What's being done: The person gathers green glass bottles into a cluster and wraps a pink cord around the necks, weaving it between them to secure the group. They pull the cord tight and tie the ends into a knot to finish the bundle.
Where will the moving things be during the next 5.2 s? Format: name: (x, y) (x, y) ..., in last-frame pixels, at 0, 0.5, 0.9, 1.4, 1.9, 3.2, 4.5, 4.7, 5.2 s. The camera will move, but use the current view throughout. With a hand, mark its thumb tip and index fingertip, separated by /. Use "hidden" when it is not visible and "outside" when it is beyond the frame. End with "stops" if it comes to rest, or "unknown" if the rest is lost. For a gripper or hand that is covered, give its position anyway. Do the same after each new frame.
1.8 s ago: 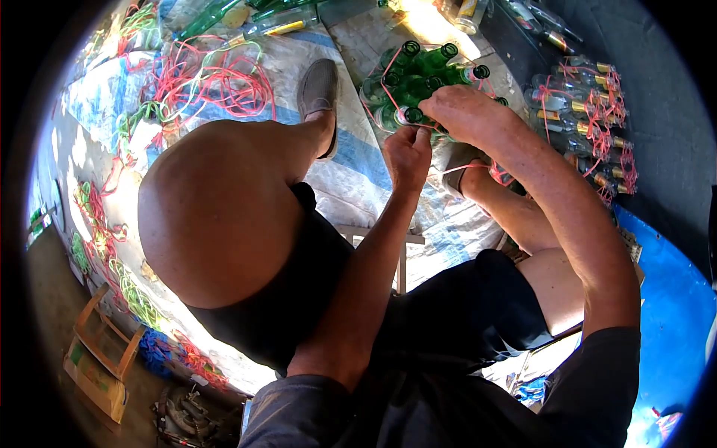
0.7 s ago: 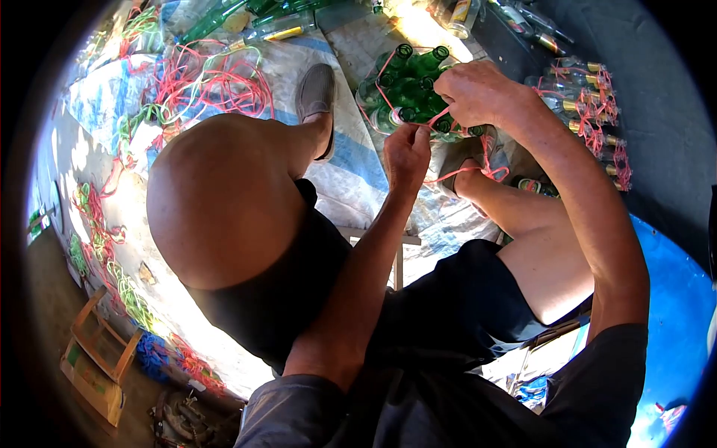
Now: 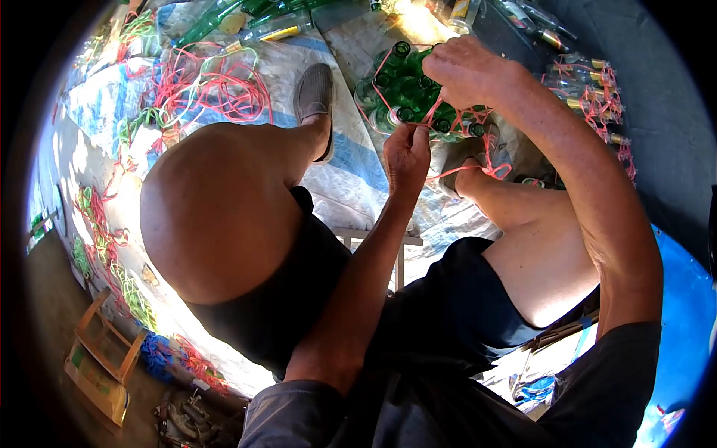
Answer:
cluster of green glass bottles: (417, 92) (417, 92) (417, 92) (417, 92) (417, 92) (430, 92) (438, 89) (436, 88) (432, 90)
pink cord: (430, 114) (426, 113) (425, 112) (425, 113) (425, 112) (416, 122) stops
left hand: (423, 126)/(429, 126) (420, 125)/(428, 127) (419, 125)/(428, 125) (418, 125)/(428, 127) (424, 125)/(433, 130) (407, 134)/(408, 139) (407, 101)/(399, 99) (400, 104)/(392, 101) (397, 113)/(392, 114)
right hand: (456, 86)/(447, 78) (437, 72)/(440, 70) (439, 71)/(435, 69) (432, 68)/(432, 67) (421, 65)/(422, 65) (430, 121)/(426, 81) (430, 118)/(428, 92) (431, 116)/(427, 87) (433, 117)/(426, 84)

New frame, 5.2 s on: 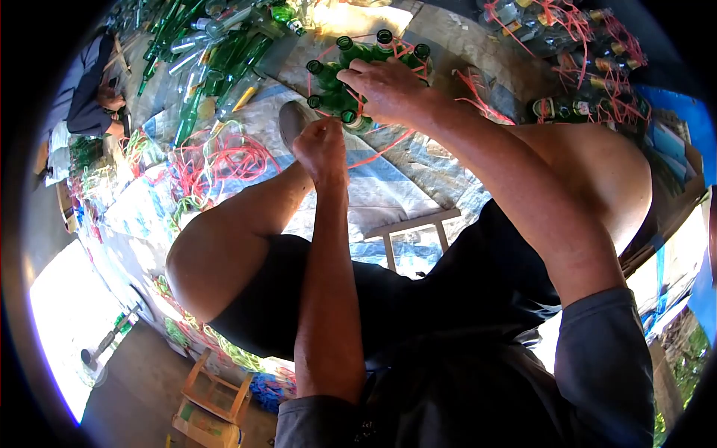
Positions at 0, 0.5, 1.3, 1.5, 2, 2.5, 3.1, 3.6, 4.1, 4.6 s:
pink cord: (357, 118) (348, 116) (337, 117) (338, 116) (335, 113) (338, 109) (344, 104) (346, 100) (344, 100) (338, 103)
left hand: (336, 117)/(337, 119) (336, 123)/(335, 125) (336, 114)/(334, 119) (336, 112)/(335, 119) (335, 106)/(338, 115) (333, 106)/(337, 117) (335, 110)/(342, 114) (335, 109)/(341, 112) (333, 111)/(340, 110) (323, 115)/(320, 110)
right hand: (372, 100)/(346, 78) (366, 107)/(338, 76) (356, 108)/(334, 117) (357, 109)/(334, 118) (351, 97)/(337, 107) (347, 92)/(350, 91) (352, 73)/(357, 74) (354, 71)/(361, 65) (350, 64)/(354, 61) (355, 68)/(359, 73)

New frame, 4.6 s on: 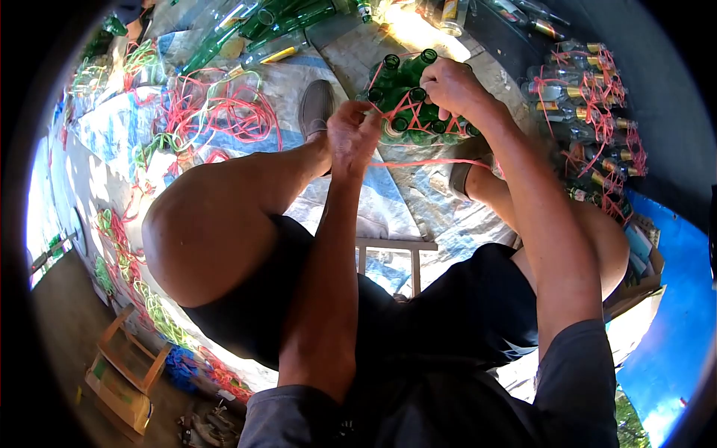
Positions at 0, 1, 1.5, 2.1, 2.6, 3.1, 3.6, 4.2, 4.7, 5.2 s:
cluster of green glass bottles: (412, 99) (424, 98) (424, 101) (444, 106) (449, 109) (450, 110) (449, 108) (452, 106) (447, 95) (446, 102)
pink cord: (397, 110) (401, 109) (403, 113) (449, 139) (447, 142) (450, 145) (451, 144) (466, 147) (459, 154) (455, 144)
left hand: (377, 113)/(374, 107) (376, 108)/(377, 88) (376, 117)/(378, 97) (436, 160)/(427, 156) (433, 164)/(421, 163) (434, 165)/(422, 163) (437, 167)/(425, 165) (461, 174)/(446, 170) (455, 148)/(450, 143) (441, 147)/(431, 145)
right hand: (431, 87)/(430, 93) (431, 136)/(442, 131) (442, 139)/(443, 131) (484, 126)/(472, 114) (468, 146)/(464, 132) (470, 157)/(470, 140) (466, 154)/(467, 149) (479, 148)/(474, 134) (455, 136)/(449, 114) (466, 146)/(456, 115)

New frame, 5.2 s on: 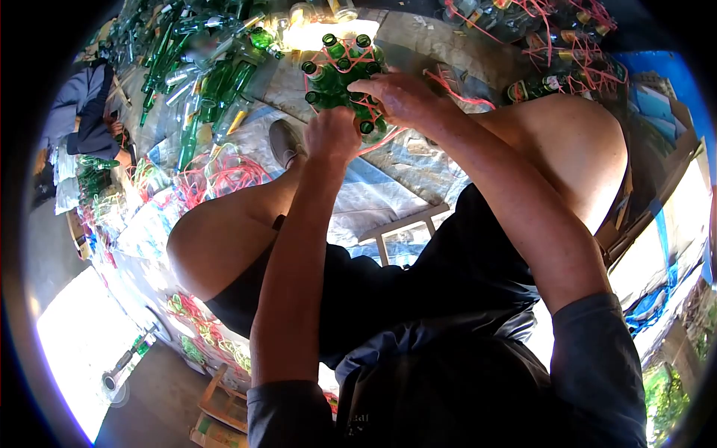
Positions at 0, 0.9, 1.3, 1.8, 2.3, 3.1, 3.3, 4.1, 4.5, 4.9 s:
cluster of green glass bottles: (345, 83) (342, 91) (342, 92) (332, 94) stops
pink cord: (367, 111) (363, 122) (361, 128) (353, 135) (354, 134) (347, 130) (350, 129) (352, 119) (353, 115) (354, 111)
left hand: (355, 121)/(349, 124) (354, 134)/(350, 134) (352, 139)/(350, 140) (353, 140)/(354, 143) (353, 136)/(354, 144) (350, 126)/(352, 137) (350, 125)/(352, 137) (350, 124)/(355, 133) (352, 124)/(356, 130) (351, 125)/(357, 126)
right hand: (382, 105)/(353, 88) (377, 102)/(346, 88) (370, 103)/(342, 90) (353, 117)/(340, 122) (362, 123)/(344, 133) (357, 116)/(349, 124) (356, 112)/(350, 113) (360, 101)/(354, 94) (356, 93)/(349, 85) (355, 77)/(354, 76)

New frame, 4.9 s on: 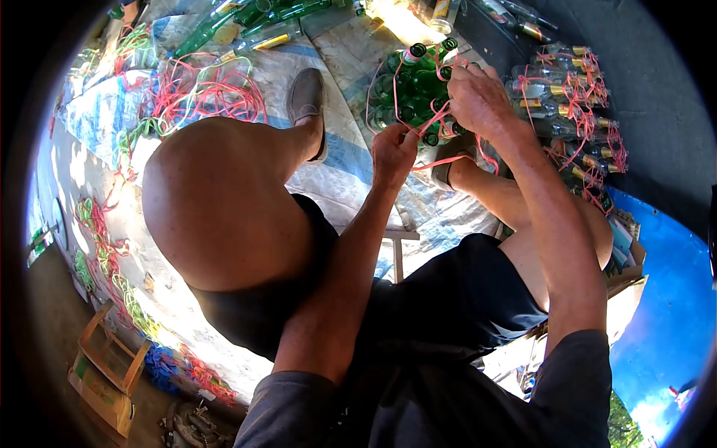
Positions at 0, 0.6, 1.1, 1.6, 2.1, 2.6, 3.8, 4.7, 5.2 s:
cluster of green glass bottles: (418, 92) (418, 92) (418, 92) (418, 92) (435, 94) (435, 94) (436, 93) (433, 87) (432, 88)
left hand: (415, 129)/(416, 134) (415, 129)/(418, 134) (413, 129)/(417, 133) (402, 127)/(402, 127) (405, 128)/(392, 115) (407, 126)/(401, 116) (413, 104)/(410, 100) (403, 102)/(394, 97) (404, 100)/(393, 96)
right hand: (458, 98)/(457, 96) (452, 90)/(449, 90) (451, 92)/(447, 93) (449, 98)/(443, 94) (421, 145)/(435, 138) (424, 144)/(427, 135) (425, 143)/(428, 140) (422, 146)/(426, 125) (423, 145)/(426, 128)

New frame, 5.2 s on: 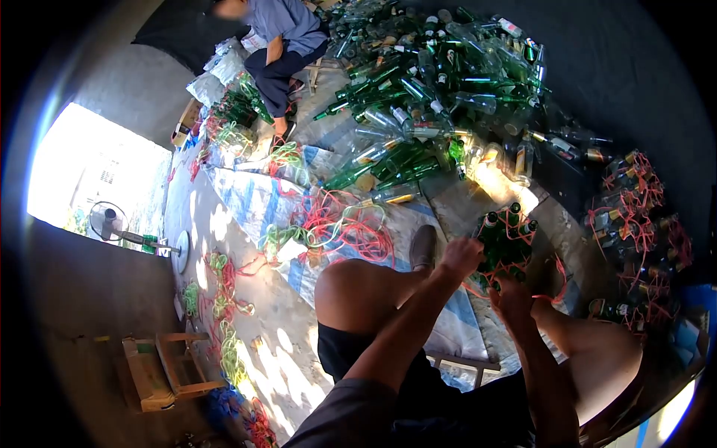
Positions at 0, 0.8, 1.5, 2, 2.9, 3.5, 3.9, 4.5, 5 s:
cluster of green glass bottles: (503, 246) (504, 248) (501, 254) (493, 262) (490, 260) (484, 263) (484, 259) stops
pink cord: (493, 272) (487, 277) (502, 280) (504, 281) (501, 280) (485, 292) (483, 291) (478, 285) (484, 288)
left hand: (483, 258)/(477, 254) (471, 259)/(476, 259) (477, 280)/(475, 287) (489, 293)/(484, 304) (486, 295)/(486, 293) (481, 295)/(482, 293) (481, 291)/(478, 292) (480, 287)/(476, 289) (486, 287)/(480, 293)
right hand: (492, 291)/(495, 278) (488, 288)/(497, 282) (503, 297)/(509, 293) (522, 295)/(519, 286) (517, 294)/(517, 285) (503, 281)/(492, 280) (496, 292)/(488, 292) (492, 288)/(490, 291) (498, 285)/(499, 287)

